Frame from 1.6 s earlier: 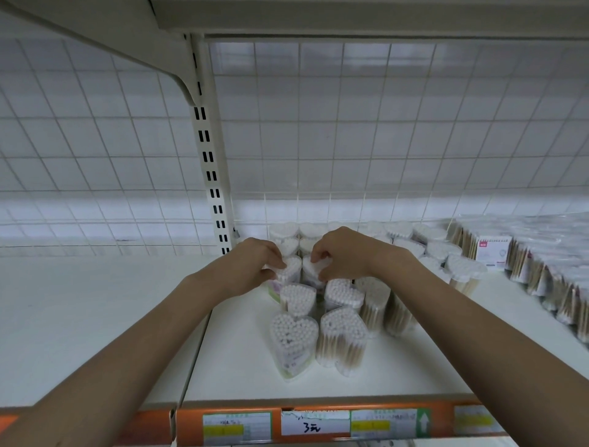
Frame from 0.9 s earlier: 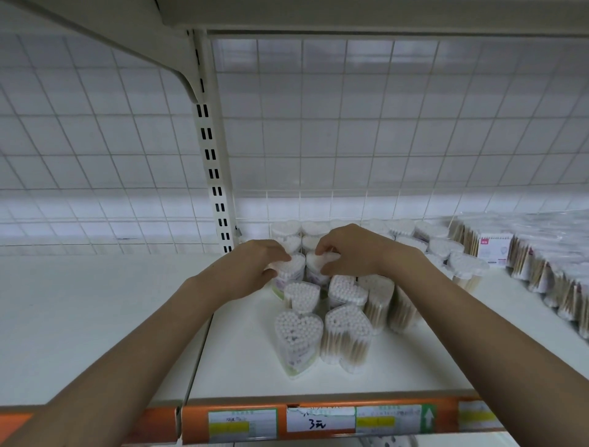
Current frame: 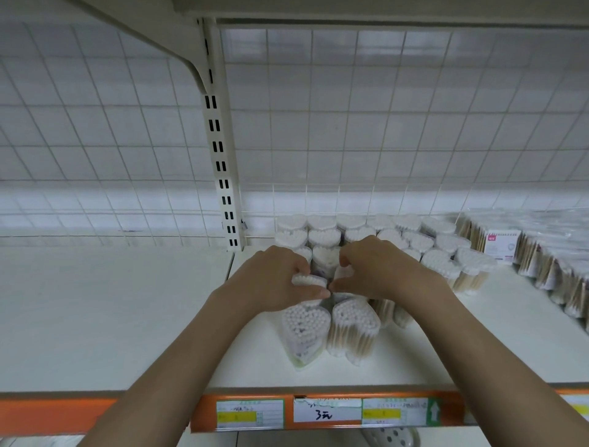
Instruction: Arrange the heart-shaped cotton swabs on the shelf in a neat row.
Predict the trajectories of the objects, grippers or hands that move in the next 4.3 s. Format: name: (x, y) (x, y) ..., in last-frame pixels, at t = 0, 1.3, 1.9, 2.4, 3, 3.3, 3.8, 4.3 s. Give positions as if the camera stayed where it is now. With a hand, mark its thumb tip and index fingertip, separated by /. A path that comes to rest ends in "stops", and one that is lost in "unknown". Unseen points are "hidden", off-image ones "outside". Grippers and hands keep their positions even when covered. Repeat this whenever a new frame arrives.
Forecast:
heart-shaped cotton swab box: (354, 327) (354, 327) (354, 327) (354, 327) (343, 336) (335, 332) (344, 335) (370, 345)
heart-shaped cotton swab box: (310, 288) (296, 285) stops
heart-shaped cotton swab box: (344, 283) (329, 290) (329, 285) stops
left hand: (329, 291)/(302, 287) (306, 291)/(291, 268) (302, 283)/(289, 261) (302, 290)/(298, 271) (311, 334)/(306, 290) (309, 332)/(305, 291) (307, 335)/(302, 291) (328, 359)/(306, 296)
right hand: (327, 280)/(343, 265) (323, 290)/(320, 264) (322, 281)/(318, 260) (342, 297)/(330, 278) (356, 339)/(329, 307) (340, 334)/(354, 326) (347, 348)/(328, 306) (361, 360)/(334, 309)

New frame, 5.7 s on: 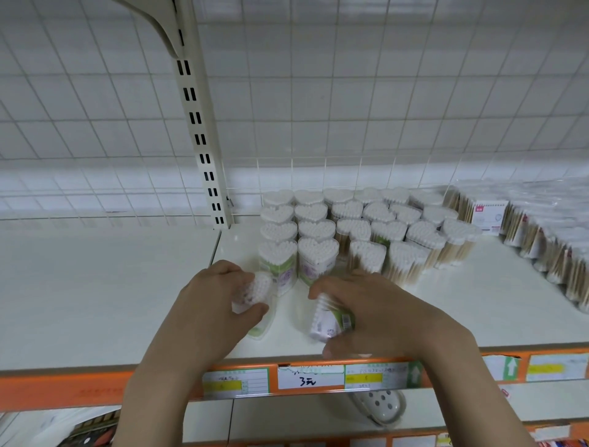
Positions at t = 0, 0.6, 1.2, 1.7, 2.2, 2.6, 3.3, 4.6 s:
heart-shaped cotton swab box: (257, 300) (262, 299) (265, 301) (265, 301) (265, 301) (265, 301) (265, 301) (281, 299)
heart-shaped cotton swab box: (330, 318) (329, 308) (328, 294) (327, 294) (327, 293) (326, 293) (325, 294) (320, 285)
heart-shaped cotton swab box: (278, 261) (278, 261) (278, 261) (284, 256) (247, 264) (228, 280) (268, 262) (277, 257)
left hand: (268, 296)/(259, 262) (282, 298)/(266, 261) (270, 252)/(271, 232) (291, 258)/(286, 229) (247, 272)/(252, 242) (235, 283)/(240, 270) (251, 274)/(273, 251) (282, 326)/(288, 287)
right hand: (318, 346)/(302, 289) (320, 321)/(311, 277) (312, 309)/(319, 260) (312, 307)/(318, 259) (313, 306)/(317, 259) (312, 305)/(317, 259) (318, 312)/(315, 255) (318, 298)/(311, 255)

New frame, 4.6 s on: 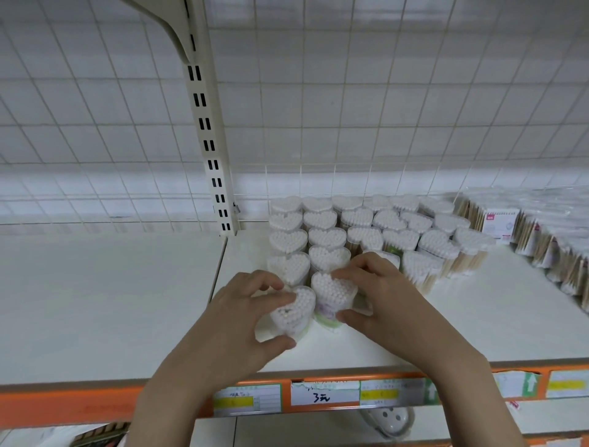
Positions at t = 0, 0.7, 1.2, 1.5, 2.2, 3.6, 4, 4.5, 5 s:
left hand: (297, 342)/(302, 299) (289, 331)/(290, 299) (307, 310)/(299, 284) (372, 269)/(355, 249) (353, 191)/(353, 194) (357, 204)/(356, 194) (357, 200)/(351, 197) (355, 204)/(351, 199) (352, 203)/(352, 195)
right hand: (332, 311)/(324, 266) (333, 310)/(328, 269) (351, 306)/(352, 267) (391, 280)/(384, 244) (386, 199)/(377, 190) (372, 206)/(373, 198) (370, 204)/(377, 196) (377, 203)/(373, 199) (385, 206)/(369, 193)

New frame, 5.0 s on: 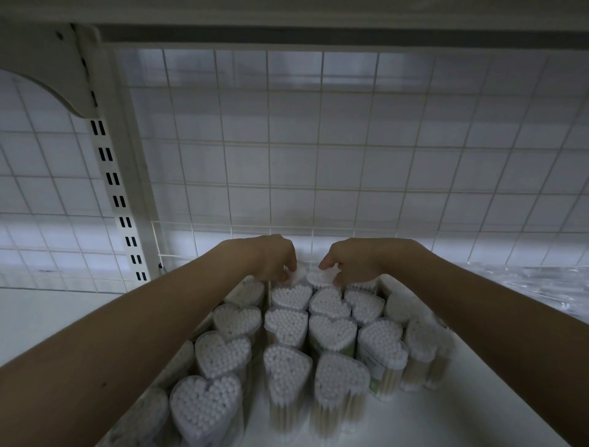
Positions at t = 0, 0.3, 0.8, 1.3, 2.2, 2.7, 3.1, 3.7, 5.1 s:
left hand: (290, 273)/(297, 263) (290, 272)/(298, 262) (291, 273)/(297, 265) (304, 295)/(282, 287) (302, 299)/(278, 294) (298, 296)/(271, 289) (297, 294)/(275, 292) (293, 316)/(291, 299) (300, 339)/(298, 304)
right hand: (329, 280)/(316, 261) (324, 278)/(326, 262) (318, 276)/(321, 260) (308, 299)/(342, 286) (318, 310)/(316, 283) (324, 306)/(316, 278) (322, 304)/(316, 283) (319, 328)/(322, 312) (332, 339)/(317, 311)

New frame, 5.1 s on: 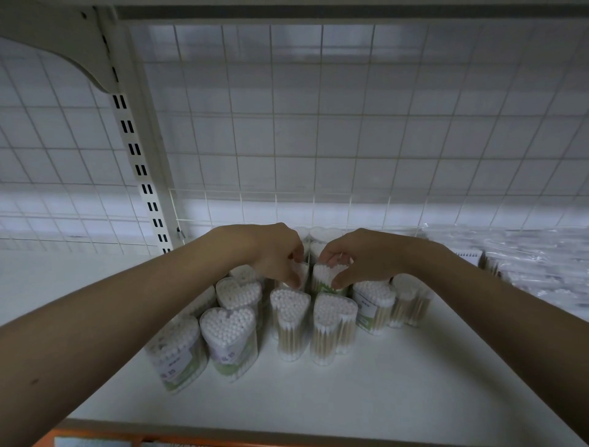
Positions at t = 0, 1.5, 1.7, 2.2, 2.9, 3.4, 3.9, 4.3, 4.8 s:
heart-shaped cotton swab box: (330, 277) (333, 274) (333, 272) (334, 260) (346, 223) (341, 226) (339, 244) (329, 266) (332, 280)
left hand: (303, 284)/(301, 258) (303, 285)/(289, 258) (300, 286)/(295, 261) (301, 282)/(307, 263) (292, 287)/(312, 266) (292, 281)/(319, 258) (287, 268)/(314, 247) (283, 278)/(304, 258) (296, 286)/(301, 256)
right hand: (329, 283)/(317, 263) (328, 273)/(320, 254) (327, 275)/(314, 250) (337, 242)/(325, 234) (347, 239)/(353, 202) (339, 250)/(342, 211) (341, 268)/(331, 219) (333, 292)/(318, 242) (327, 284)/(325, 265)

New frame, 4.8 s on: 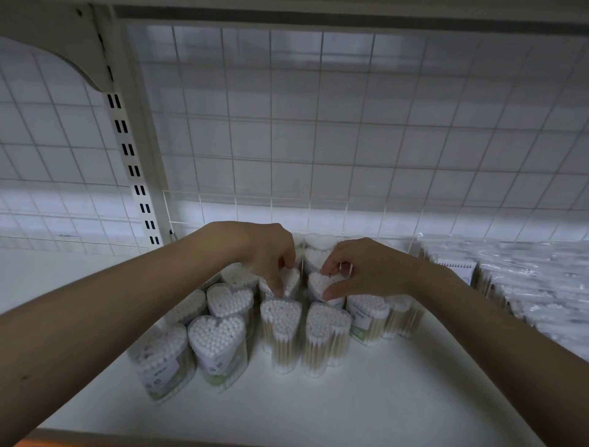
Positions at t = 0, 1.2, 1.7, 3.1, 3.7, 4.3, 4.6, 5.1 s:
heart-shaped cotton swab box: (281, 333) (281, 333) (284, 344) (286, 348) (313, 315) (291, 333) (289, 332) (294, 325)
heart-shaped cotton swab box: (327, 336) (327, 336) (330, 341) (355, 353) (369, 352) (342, 343) (333, 338) (328, 329)
left hand: (289, 294)/(294, 263) (301, 288)/(299, 273) (297, 347)/(291, 323) (282, 373)/(307, 329) (289, 338)/(320, 290) (292, 356)/(290, 306) (293, 330)/(295, 297) (262, 356)/(273, 326)
right hand: (320, 293)/(318, 273) (318, 302)/(300, 288) (333, 346)/(304, 320) (360, 355)/(338, 326) (375, 352)/(350, 323) (348, 345)/(326, 313) (339, 341)/(321, 308) (331, 327)/(320, 298)

